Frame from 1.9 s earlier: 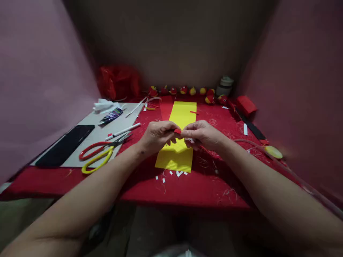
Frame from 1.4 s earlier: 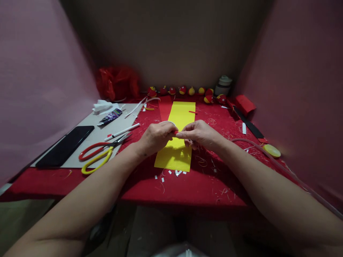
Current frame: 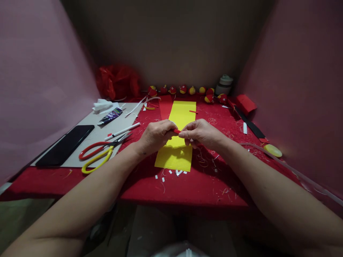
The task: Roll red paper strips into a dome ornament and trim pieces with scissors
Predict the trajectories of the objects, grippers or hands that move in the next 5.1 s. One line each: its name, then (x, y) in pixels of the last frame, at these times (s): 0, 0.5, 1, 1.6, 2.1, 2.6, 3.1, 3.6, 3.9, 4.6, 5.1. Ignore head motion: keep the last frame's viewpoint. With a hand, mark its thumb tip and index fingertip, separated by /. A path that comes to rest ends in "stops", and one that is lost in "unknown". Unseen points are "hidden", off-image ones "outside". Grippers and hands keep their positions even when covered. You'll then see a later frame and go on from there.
red paper coil with a trailing white-backed strip: (177, 132) (177, 132) (176, 130) (177, 127) (175, 128) (175, 125) (175, 128) (174, 126) (175, 127) stops
right hand: (177, 135)/(184, 139) (176, 134)/(182, 138) (177, 134)/(183, 138) (180, 129)/(182, 134) (176, 131)/(182, 137) (178, 127)/(183, 134) (176, 131)/(183, 136) (179, 127)/(184, 135) (179, 127)/(183, 135) (174, 131)/(184, 136) (178, 131)/(185, 137)

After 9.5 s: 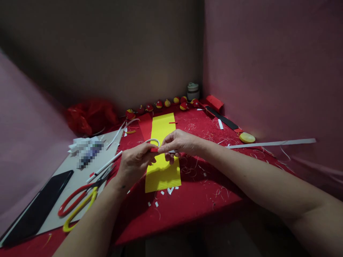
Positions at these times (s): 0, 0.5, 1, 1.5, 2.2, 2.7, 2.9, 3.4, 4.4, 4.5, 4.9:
right hand: (156, 152)/(162, 155) (157, 154)/(163, 155) (158, 154)/(160, 154) (167, 156)/(154, 150) (162, 153)/(164, 156) (155, 153)/(164, 155) (155, 152)/(164, 156) (158, 151)/(163, 156) (159, 153)/(157, 156) (159, 153)/(152, 152) (159, 155)/(149, 146)

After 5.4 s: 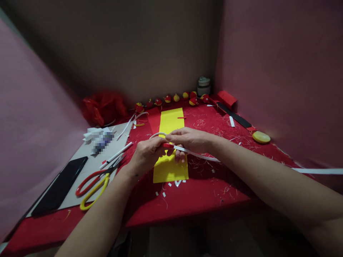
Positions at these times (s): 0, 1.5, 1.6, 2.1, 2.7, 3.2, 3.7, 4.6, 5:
red paper coil with a trailing white-backed strip: (168, 146) (165, 139) (165, 140) (165, 140) (165, 138) (166, 139) stops
left hand: (168, 145)/(169, 146) (169, 143)/(168, 137) (169, 143)/(169, 138) (165, 141)/(167, 141) (164, 140)/(163, 131) (165, 141)/(167, 137) (164, 141)/(166, 140) (167, 144)/(168, 137) (165, 142)/(168, 141)
right hand: (166, 138)/(165, 146) (168, 141)/(170, 145) (169, 142)/(170, 147) (167, 142)/(174, 147) (168, 140)/(169, 142) (170, 141)/(169, 143) (169, 142)/(174, 146) stops

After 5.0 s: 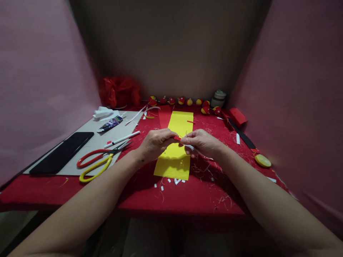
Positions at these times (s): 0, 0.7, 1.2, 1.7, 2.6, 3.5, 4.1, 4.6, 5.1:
left hand: (176, 139)/(178, 139) (178, 144)/(178, 142) (179, 141)/(180, 139) (179, 140)/(179, 138) (177, 141)/(175, 142) (176, 141)/(177, 142) (178, 140)/(177, 140) (182, 142)/(181, 144) (175, 142)/(174, 145)

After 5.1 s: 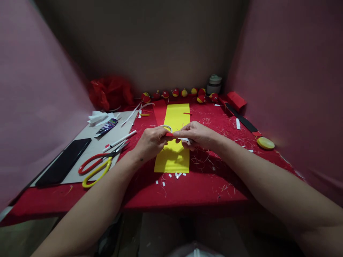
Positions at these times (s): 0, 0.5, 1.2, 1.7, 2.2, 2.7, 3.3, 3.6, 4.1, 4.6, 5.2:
red paper coil with a trailing white-backed strip: (170, 135) (171, 132) (172, 130) (172, 129) (172, 132) (172, 132) (170, 135) (185, 106) (274, 22) (227, 81) (179, 125)
left hand: (171, 136)/(170, 140) (176, 133)/(175, 135) (175, 135)/(175, 135) (175, 133)/(176, 132) (173, 134)/(174, 136) (175, 134)/(174, 136) (172, 136)/(172, 138) (172, 133)/(171, 123) (219, 168)/(218, 163) (239, 236)/(240, 224) (181, 132)/(180, 130)
right hand: (172, 135)/(179, 142) (174, 130)/(176, 140) (174, 132)/(177, 140) (175, 132)/(178, 139) (175, 132)/(176, 142) (175, 134)/(176, 143) (172, 135)/(175, 144) (189, 104)/(184, 118) outside/(251, 56) (246, 72)/(221, 91) (184, 119)/(183, 133)

